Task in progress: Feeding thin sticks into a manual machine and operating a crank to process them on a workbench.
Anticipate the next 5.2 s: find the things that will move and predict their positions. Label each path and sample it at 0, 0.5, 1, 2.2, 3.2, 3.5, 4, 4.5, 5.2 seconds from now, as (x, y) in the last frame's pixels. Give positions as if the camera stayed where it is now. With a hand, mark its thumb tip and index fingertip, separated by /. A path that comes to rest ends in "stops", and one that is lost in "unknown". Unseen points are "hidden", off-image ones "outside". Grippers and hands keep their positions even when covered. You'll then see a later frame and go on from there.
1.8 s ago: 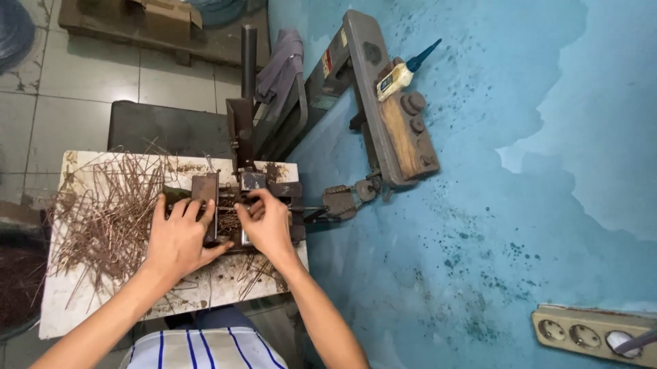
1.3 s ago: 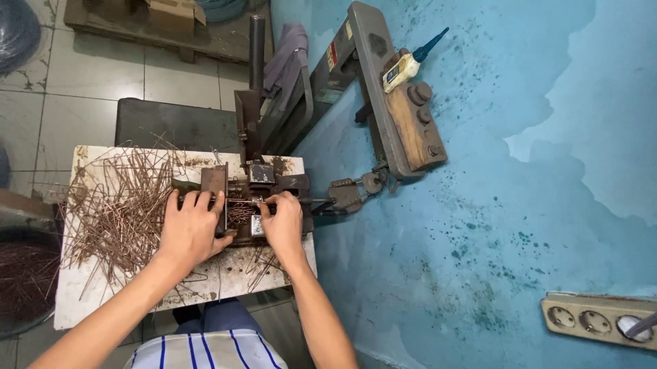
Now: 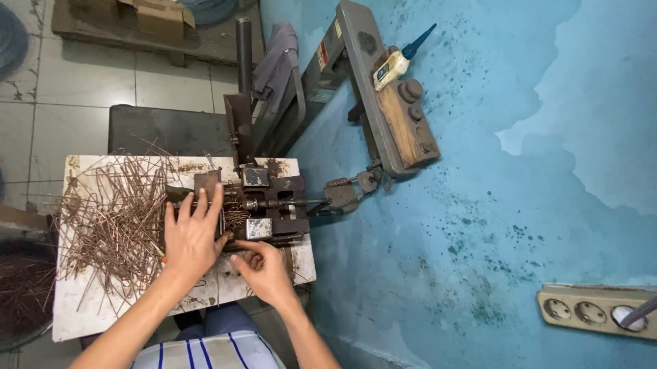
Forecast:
hinged metal clamp lever with black handle: (241, 97) (241, 97) (241, 97) (241, 97) (241, 97) (241, 97) (241, 97) (242, 100) (261, 222)
left hand: (232, 232)/(218, 182) (221, 235)/(227, 212) (223, 234)/(226, 211) (230, 237)/(218, 200) (231, 232)/(219, 200) (231, 234)/(218, 202) (236, 168)/(213, 158) (226, 101)/(241, 125) (246, 243)/(259, 203)
right hand: (232, 258)/(236, 243) (306, 210)/(325, 200) (309, 194)/(323, 198) (298, 198)/(320, 200) (308, 195)/(311, 200) (290, 197)/(316, 198) (288, 196)/(318, 189) (285, 198)/(313, 189) (287, 199)/(311, 190)

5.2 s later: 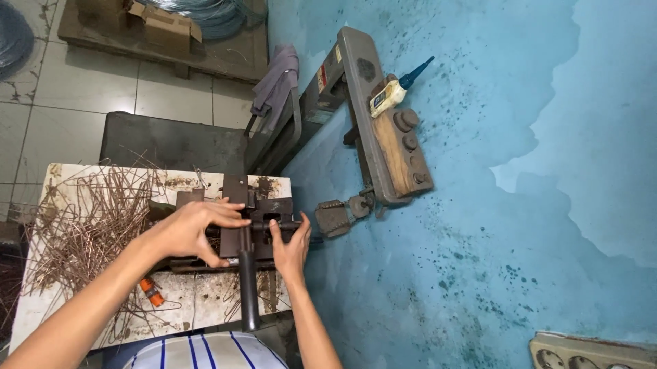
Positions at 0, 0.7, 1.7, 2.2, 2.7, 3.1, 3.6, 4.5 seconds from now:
left hand: (225, 267)/(243, 224) (266, 326)/(252, 311) (263, 311)/(254, 306) (261, 312)/(255, 309) (265, 311)/(258, 307) (263, 312)/(257, 309) (261, 314)/(253, 310) (257, 315)/(252, 311)
right hand: (274, 220)/(300, 211) (285, 280)/(299, 267) (299, 221)/(299, 213) (346, 227)/(348, 215) (300, 224)/(298, 217) (356, 273)/(340, 269) (308, 189)/(305, 170) (312, 179)/(318, 154)

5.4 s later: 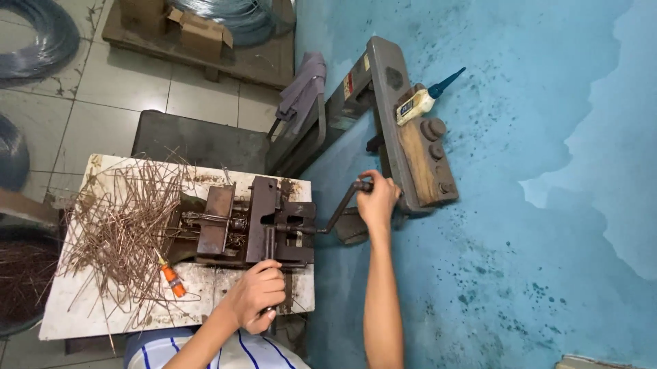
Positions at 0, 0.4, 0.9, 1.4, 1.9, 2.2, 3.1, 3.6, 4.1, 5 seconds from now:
hinged metal clamp lever with black handle: (267, 246) (267, 247) (269, 242) (280, 210) (272, 127) (270, 122) stops
left hand: (277, 311)/(273, 307) (266, 287)/(270, 249) (245, 265)/(264, 218) (260, 229)/(269, 193) (262, 153)/(252, 151) (262, 151)/(251, 153) (253, 217)/(223, 186) (184, 193)/(165, 183) (139, 230)/(131, 213) (107, 261)/(78, 256)
right hand: (366, 191)/(360, 178) (315, 213)/(316, 211) (297, 260)/(311, 247) (295, 253)/(307, 244) (330, 241)/(321, 225) (323, 230)/(324, 231) (341, 228)/(337, 236) (341, 230)/(337, 232) stops

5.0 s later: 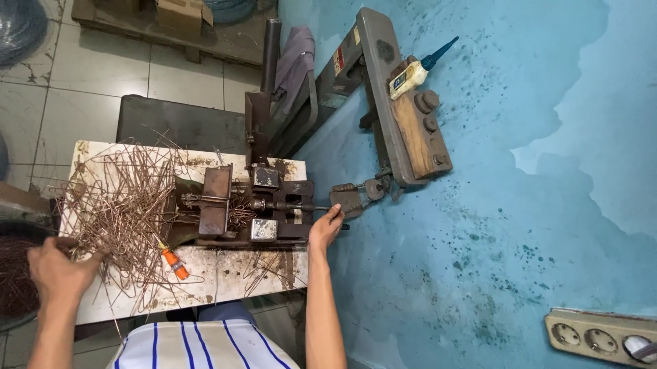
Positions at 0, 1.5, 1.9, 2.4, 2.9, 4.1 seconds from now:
thin copper wire stick: hidden (133, 209) (224, 196) (227, 201) stops
left hand: (105, 249)/(74, 246) (131, 222)/(123, 193) (200, 198)/(200, 187) (204, 208)/(206, 196) (205, 211)/(205, 200) (211, 228)/(221, 203)
right hand: (339, 207)/(338, 208) (339, 208)/(339, 209) (339, 207)/(339, 207) (337, 207)/(340, 209) (269, 201)/(264, 195) (249, 204)/(252, 201)

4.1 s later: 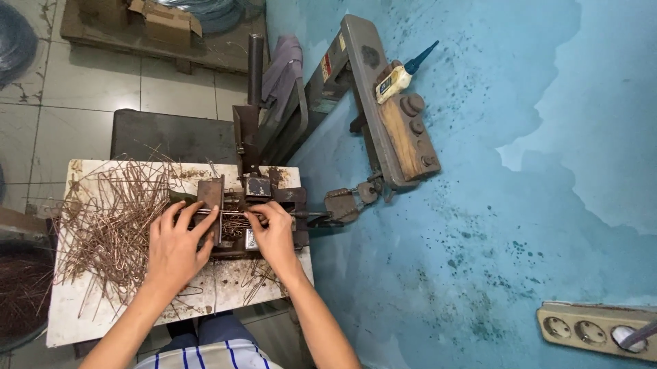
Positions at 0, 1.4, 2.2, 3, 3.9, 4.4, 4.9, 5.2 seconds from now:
left hand: (210, 237)/(218, 213) (204, 229)/(217, 205) (231, 239)/(221, 208) (229, 239)/(231, 211) (230, 241)/(231, 211) (237, 244)/(226, 200) stops
right hand: (246, 213)/(248, 209) (211, 281)/(215, 254) (241, 234)/(233, 209) (310, 214)/(344, 209) (319, 210)/(330, 216) (305, 208)/(327, 217) (300, 211)/(326, 216) (297, 203)/(320, 209)

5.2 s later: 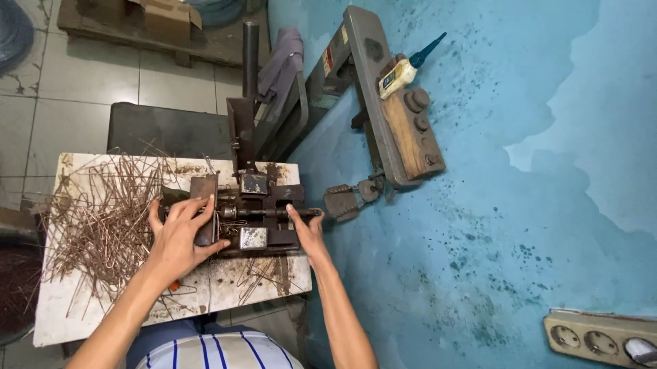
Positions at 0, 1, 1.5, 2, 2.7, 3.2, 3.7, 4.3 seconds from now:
hinged metal clamp lever with black handle: (245, 99) (245, 99) (245, 99) (247, 102) (259, 226) (257, 241) (257, 231) (255, 230)
thin copper wire stick: (214, 210) (214, 209) (213, 210) (199, 210) stops
left hand: (226, 246)/(215, 200) (227, 242)/(214, 199) (225, 241)/(215, 199) (233, 95)/(233, 113) (249, 257)/(259, 202) (273, 305)/(288, 232) (279, 306)/(272, 301) (274, 306)/(265, 299)
right hand: (288, 205)/(314, 211) (284, 208)/(309, 205) (286, 207)/(310, 207) (293, 211)/(307, 215) (291, 210)/(305, 214) (313, 225)/(317, 215) (308, 277)/(321, 272) (337, 158)/(336, 143)

